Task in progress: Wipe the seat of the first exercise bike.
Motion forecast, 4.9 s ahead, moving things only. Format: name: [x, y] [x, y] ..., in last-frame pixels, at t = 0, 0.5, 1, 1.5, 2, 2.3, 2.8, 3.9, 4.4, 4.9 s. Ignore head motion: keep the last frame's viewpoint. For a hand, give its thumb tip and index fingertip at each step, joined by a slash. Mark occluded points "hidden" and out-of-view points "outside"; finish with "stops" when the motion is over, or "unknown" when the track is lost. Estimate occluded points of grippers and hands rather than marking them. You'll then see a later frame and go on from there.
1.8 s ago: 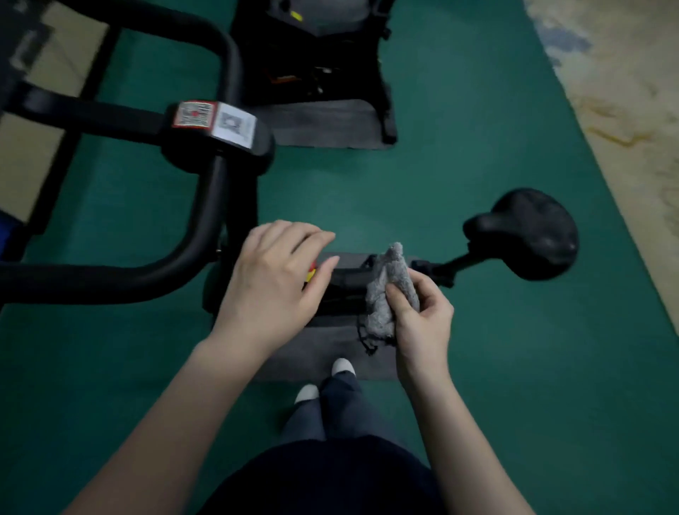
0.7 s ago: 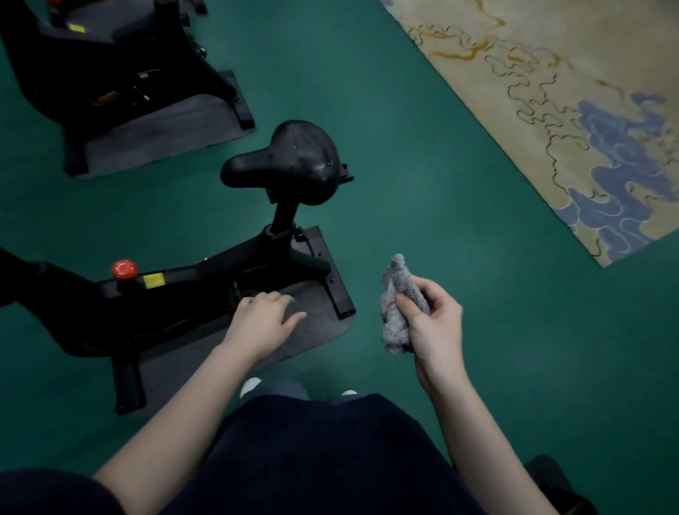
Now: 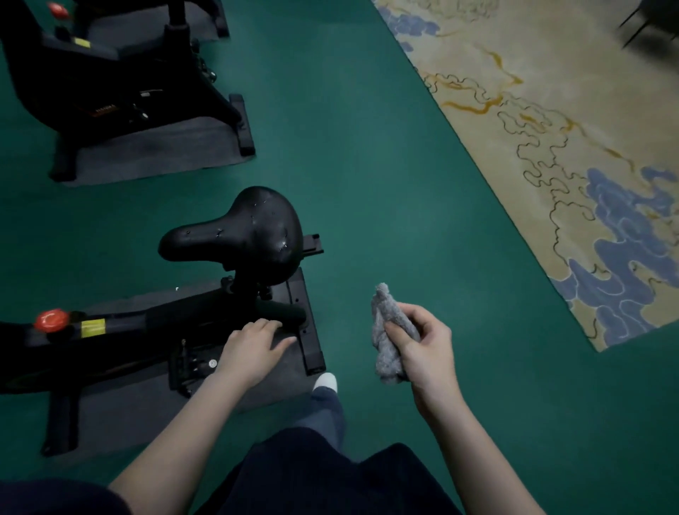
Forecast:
grey cleaning cloth: [389, 333] [346, 259] [348, 187] [328, 178] [241, 176] [155, 212] [192, 218] [205, 216] [198, 216] [178, 248]
left hand: [294, 334]/[279, 317] [281, 299]/[266, 299] [286, 274]/[269, 287] [285, 259]/[262, 280] [225, 248]/[205, 268] [219, 245]/[193, 261] [223, 248]/[193, 259] [230, 243]/[209, 259] [231, 244]/[210, 261] [229, 240]/[215, 259]
right hand: [387, 325]/[381, 312] [341, 254]/[332, 245] [342, 187]/[333, 183] [321, 178]/[313, 175] [235, 175]/[222, 174] [168, 208]/[146, 220] [188, 215]/[169, 226] [199, 219]/[191, 231] [195, 216]/[182, 223] [192, 225]/[190, 251]

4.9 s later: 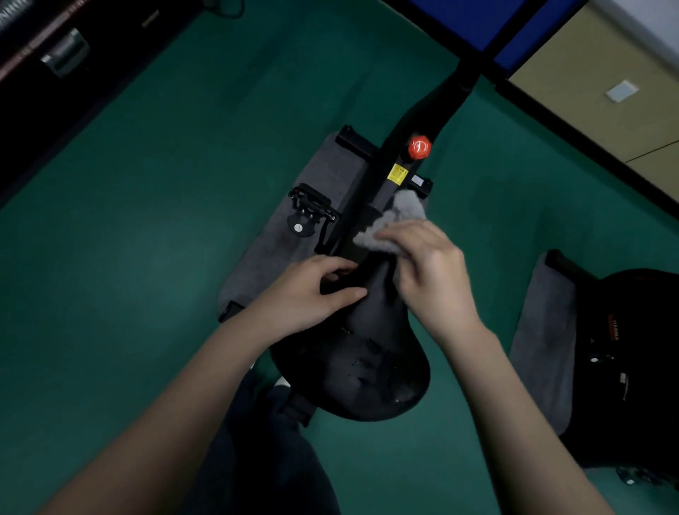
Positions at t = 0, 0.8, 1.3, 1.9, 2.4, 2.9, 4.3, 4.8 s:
grey cleaning cloth: [393, 226] [341, 280] [371, 306] [422, 342] [424, 337] [429, 347] [370, 372] [390, 360]
left hand: [367, 291]/[360, 266] [319, 357]/[312, 285] [316, 374]/[313, 288] [314, 403]/[317, 289] [309, 398]/[320, 294] [306, 396]/[319, 296] [293, 397]/[314, 291] [294, 397]/[310, 288]
right hand: [412, 261]/[381, 236] [363, 304]/[330, 297] [391, 335]/[358, 318] [428, 355]/[413, 327] [419, 326]/[412, 314] [424, 339]/[418, 328] [358, 398]/[363, 358] [388, 372]/[392, 340]

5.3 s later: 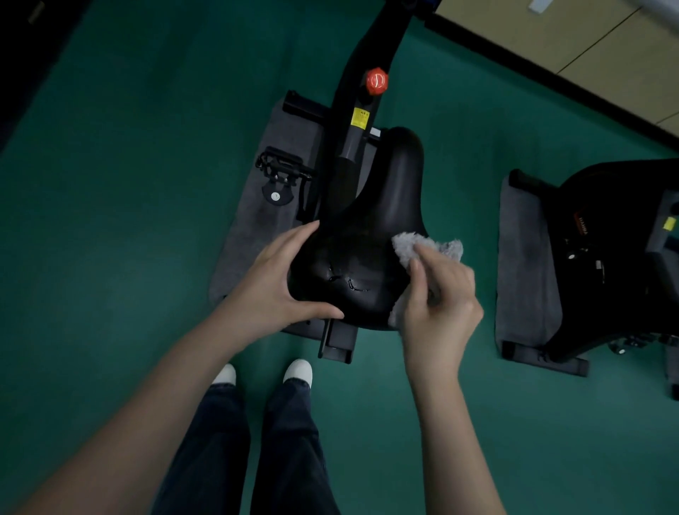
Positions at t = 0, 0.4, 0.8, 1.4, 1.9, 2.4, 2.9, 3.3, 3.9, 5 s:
grey cleaning cloth: [422, 262] [422, 254] [397, 264] [413, 264] [464, 283] [424, 329] [440, 307] [343, 240] [295, 268] [296, 252]
left hand: [347, 314]/[322, 217] [348, 317]/[326, 216] [347, 319]/[326, 217] [345, 316]/[325, 215] [346, 316]/[323, 218] [340, 319]/[326, 221] [342, 316]/[322, 219] [342, 313]/[306, 233] [349, 305]/[316, 286] [369, 325]/[327, 304]
right hand: [418, 264]/[415, 250] [418, 258]/[417, 241] [394, 269]/[391, 253] [407, 269]/[404, 254] [478, 276]/[474, 265] [438, 320]/[442, 310] [445, 304]/[458, 289] [340, 270]/[328, 251] [313, 295]/[292, 294] [258, 260]/[270, 273]

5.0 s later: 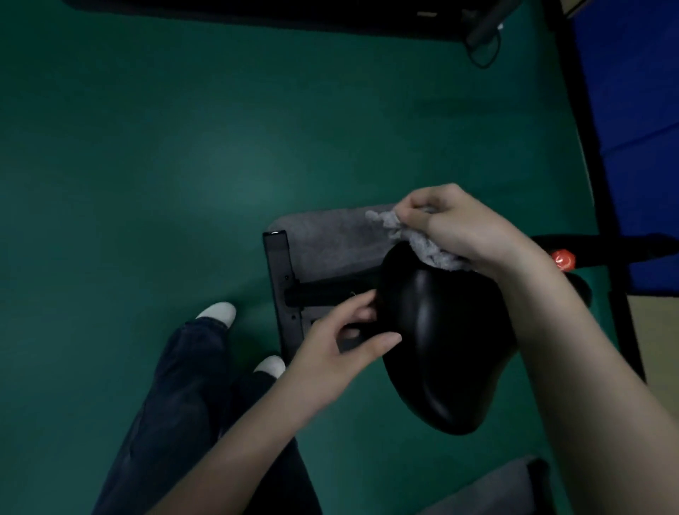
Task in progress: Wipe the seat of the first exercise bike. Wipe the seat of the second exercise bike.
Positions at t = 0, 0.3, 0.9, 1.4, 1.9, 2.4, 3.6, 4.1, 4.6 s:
grey cleaning cloth: [420, 240] [382, 294] [402, 258] [404, 262] [461, 268] [541, 398] outside outside outside
left hand: [399, 344]/[389, 293] [401, 369]/[385, 319] [407, 365]/[393, 319] [407, 363]/[391, 318] [404, 355]/[405, 326] [379, 318]/[380, 291] outside outside outside
right hand: [393, 210]/[387, 226] [357, 287]/[349, 294] [385, 240]/[375, 251] [377, 236]/[371, 248] [479, 244]/[464, 243] [570, 386]/[561, 369] outside unknown

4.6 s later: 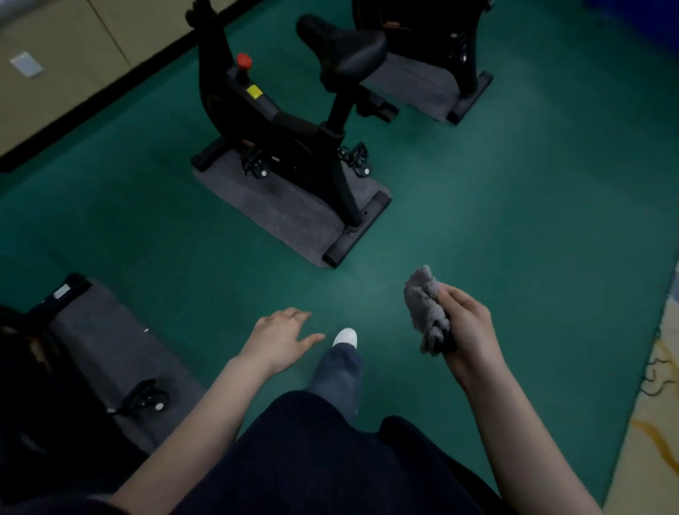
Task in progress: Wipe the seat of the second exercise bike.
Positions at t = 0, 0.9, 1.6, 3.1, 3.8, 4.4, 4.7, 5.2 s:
grey cleaning cloth: [428, 309] [496, 120] [476, 51] [304, 25] [302, 31] [310, 16] [339, 28] [343, 40]
left hand: [323, 332]/[310, 309] [411, 147]/[391, 145] [401, 94]/[378, 97] [368, 58]/[326, 65] [369, 58]/[327, 61] [369, 53]/[327, 61] [369, 49]/[325, 65] [368, 50]/[324, 66]
right hand: [431, 290]/[421, 290] [494, 106]/[486, 107] [471, 40]/[465, 41] [322, 26]/[311, 33] [308, 32]/[310, 38] [305, 8]/[300, 12] [336, 22]/[326, 23] [357, 42]/[345, 43]

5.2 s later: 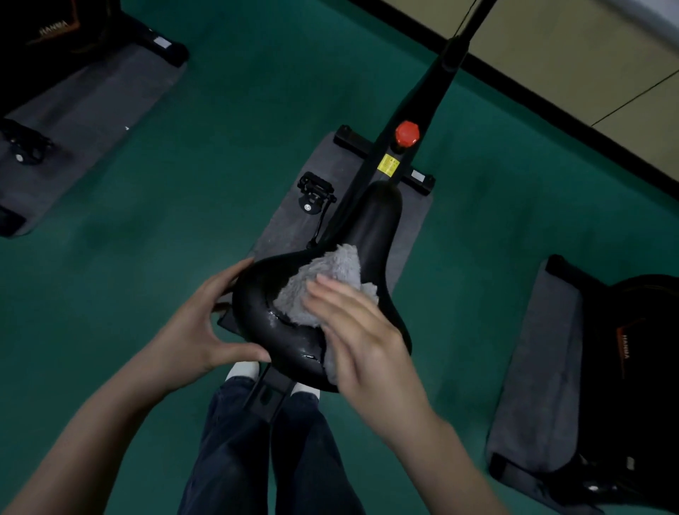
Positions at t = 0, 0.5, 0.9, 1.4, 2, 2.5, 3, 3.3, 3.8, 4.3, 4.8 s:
grey cleaning cloth: [324, 289] [379, 310] [404, 312] [408, 316] [414, 325] [389, 382] [368, 363] [366, 336] [333, 320] [274, 305] [232, 296]
left hand: [272, 358]/[258, 257] [276, 362]/[259, 260] [271, 362]/[256, 259] [273, 362]/[259, 264] [272, 360]/[264, 271] [268, 356]/[260, 264] [253, 360]/[256, 266] [250, 362]/[256, 266] [250, 362]/[254, 261] [253, 357]/[250, 262] [272, 361]/[234, 304]
right hand: [334, 322]/[310, 293] [384, 334]/[376, 300] [407, 300]/[393, 289] [411, 303]/[395, 294] [424, 321]/[410, 312] [381, 389]/[405, 369] [348, 378]/[364, 352] [357, 357]/[365, 326] [327, 342]/[328, 310] [272, 335]/[259, 310] [236, 315]/[221, 305]

